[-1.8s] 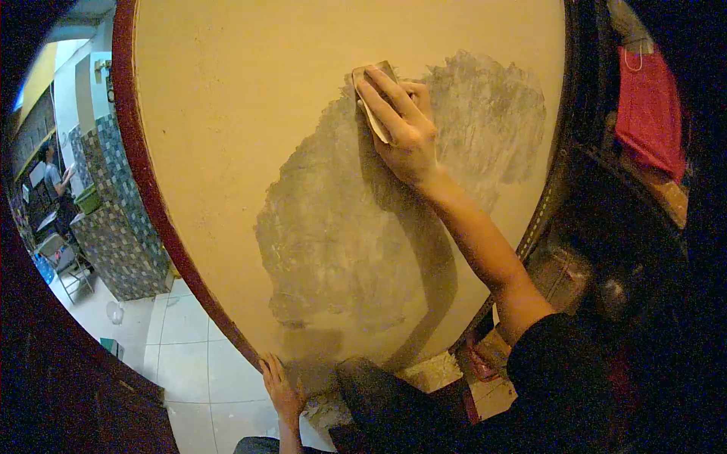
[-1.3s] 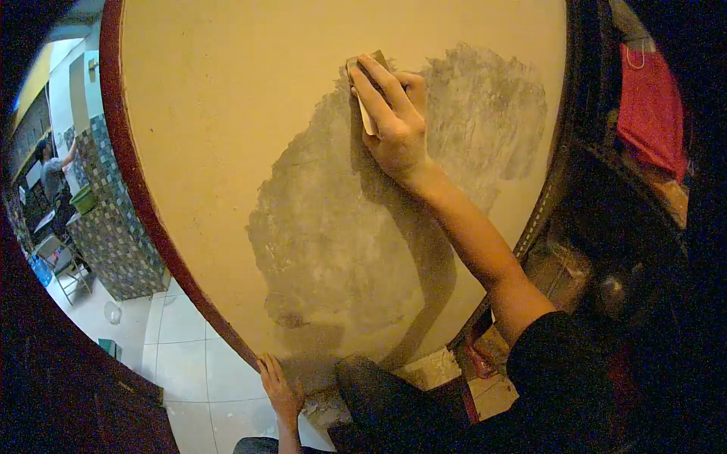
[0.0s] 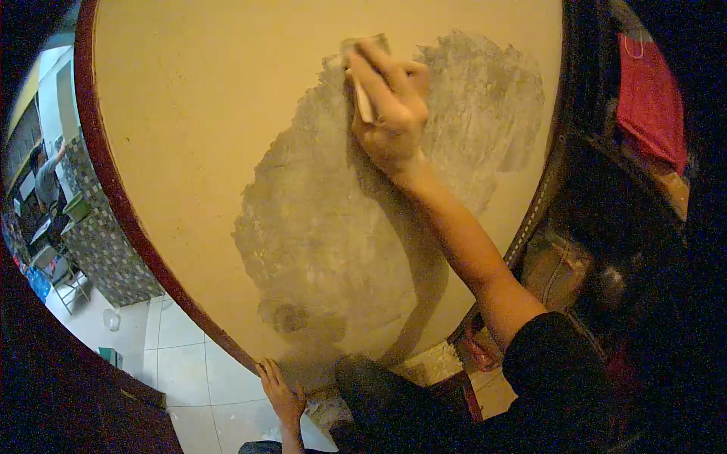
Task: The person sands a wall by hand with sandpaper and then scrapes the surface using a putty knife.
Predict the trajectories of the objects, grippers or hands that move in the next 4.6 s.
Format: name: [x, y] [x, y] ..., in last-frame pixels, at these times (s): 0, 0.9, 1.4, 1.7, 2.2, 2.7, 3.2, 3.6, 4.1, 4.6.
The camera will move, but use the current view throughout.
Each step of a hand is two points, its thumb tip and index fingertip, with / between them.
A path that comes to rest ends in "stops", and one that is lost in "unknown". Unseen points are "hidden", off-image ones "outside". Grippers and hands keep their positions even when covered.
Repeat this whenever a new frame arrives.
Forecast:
folded sheet of sandpaper: [365, 73] [410, 51] [394, 52] [424, 36] [395, 49] [314, 115] [296, 129] [272, 319] [282, 384] [285, 386]
left hand: [297, 384]/[272, 360] [297, 384]/[269, 362] [295, 384]/[268, 363] [291, 384]/[263, 364] [288, 383]/[259, 364] [291, 380]/[262, 362] [285, 382]/[254, 365] [272, 379]/[250, 367] [264, 380]/[274, 375] [263, 378]/[275, 379]
right hand: [352, 76]/[350, 54] [350, 102]/[333, 83] [335, 110]/[313, 96] [290, 161]/[265, 149] [379, 56]/[374, 30] [343, 98]/[332, 69] [299, 145]/[278, 119] [278, 337]/[257, 329] [293, 391]/[271, 383] [304, 343]/[276, 345]

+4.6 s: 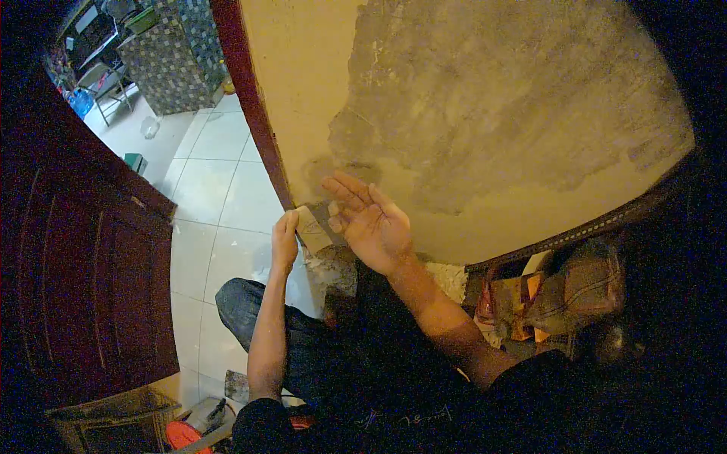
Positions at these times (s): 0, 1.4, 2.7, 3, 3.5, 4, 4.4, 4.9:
folded sheet of sandpaper: [312, 229] [316, 240] [336, 14] [337, 17] outside [321, 32] outside [308, 48]
left hand: [294, 211]/[305, 217] [308, 224]/[310, 221] [367, 2]/[345, 6] [365, 2]/[342, 4] outside [352, 12]/[324, 20] outside [335, 29]/[314, 33]
right hand: [375, 185]/[339, 173] [321, 247]/[328, 247] [321, 253]/[324, 251] stops

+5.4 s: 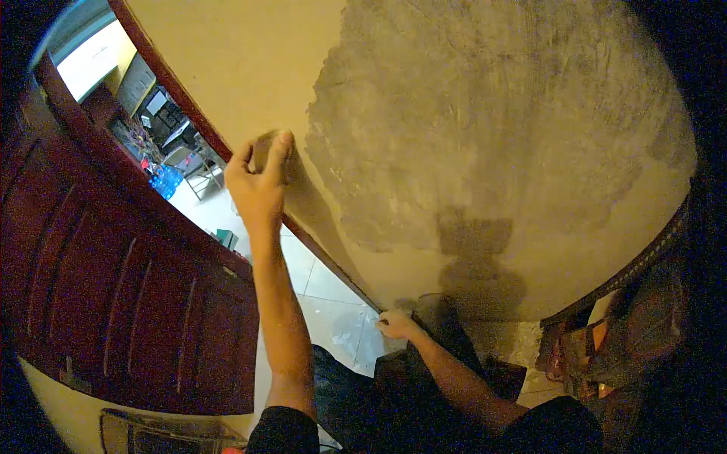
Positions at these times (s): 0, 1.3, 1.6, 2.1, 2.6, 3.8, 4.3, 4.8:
folded sheet of sandpaper: [269, 154] [293, 280] [290, 280] [286, 282] [289, 280] [384, 304] [393, 309] [431, 300]
left hand: [287, 136]/[277, 139] [303, 269]/[300, 269] [299, 269]/[297, 270] [296, 271]/[293, 272] [299, 269]/[295, 271] [371, 292]/[373, 288] [369, 300]/[371, 299] [402, 321]/[400, 315]
right hand: [376, 325]/[380, 321] [603, 410]/[600, 423] unknown

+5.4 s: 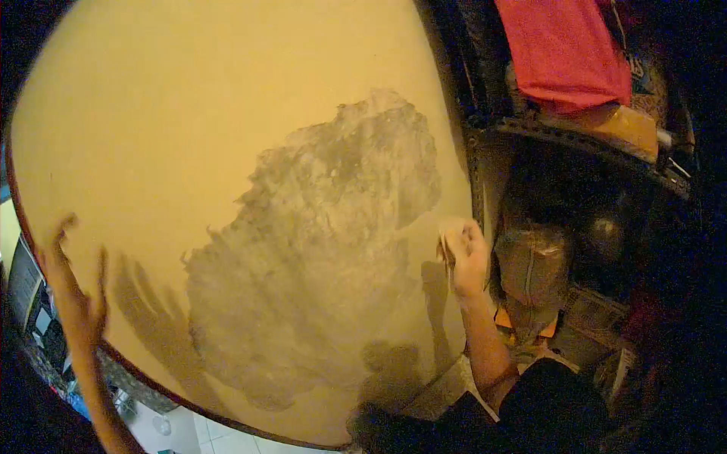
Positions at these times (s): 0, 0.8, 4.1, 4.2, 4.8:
folded sheet of sandpaper: [450, 237] [403, 70] hidden [336, 58] [317, 76]
left hand: [85, 253]/[64, 222] [107, 82]/[86, 50] unknown
right hand: [450, 230]/[451, 228] [404, 72]/[411, 57] unknown

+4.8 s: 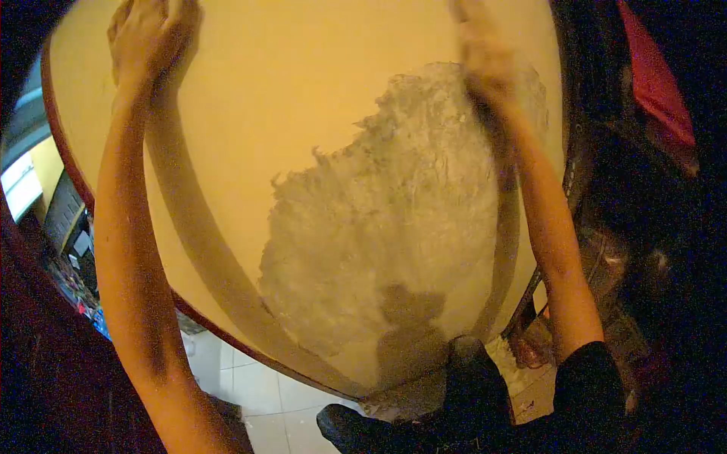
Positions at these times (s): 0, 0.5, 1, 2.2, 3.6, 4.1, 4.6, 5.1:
folded sheet of sandpaper: [469, 23] [441, 18] [401, 21] [310, 144] hidden hidden [379, 22] [334, 87]
right hand: [437, 44]/[421, 11] [441, 35]/outside [387, 51]/[352, 23] [339, 141]/[300, 131] [418, 87]/[388, 65] [430, 36]/[422, 8] [385, 26]/[372, 0] [354, 98]/[320, 90]

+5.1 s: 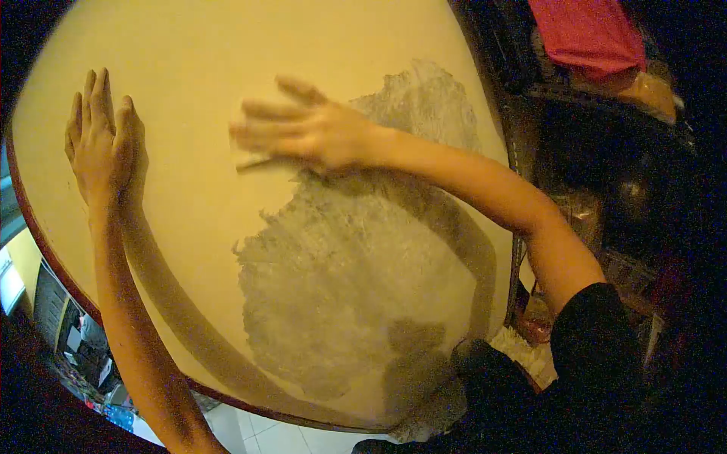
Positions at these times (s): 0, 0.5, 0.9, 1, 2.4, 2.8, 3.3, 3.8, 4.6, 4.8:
folded sheet of sandpaper: [264, 148] [275, 127] [295, 104] [343, 35] [286, 173] [274, 122] [267, 225] [385, 322] [451, 343] [461, 347]
left hand: [127, 105]/[109, 73] [113, 110]/[101, 82] [124, 109]/[106, 76] [125, 112]/[107, 79] [105, 127]/[84, 94] [112, 109]/[99, 85] unknown
right hand: [289, 154]/[248, 155] [296, 131]/[254, 132] [325, 112]/[285, 99] [348, 55]/[323, 31] [313, 183]/[275, 172] [309, 130]/[262, 120] [297, 206]/[255, 201] [400, 335]/[375, 325] [461, 347]/[451, 341] [466, 356]/[450, 345]

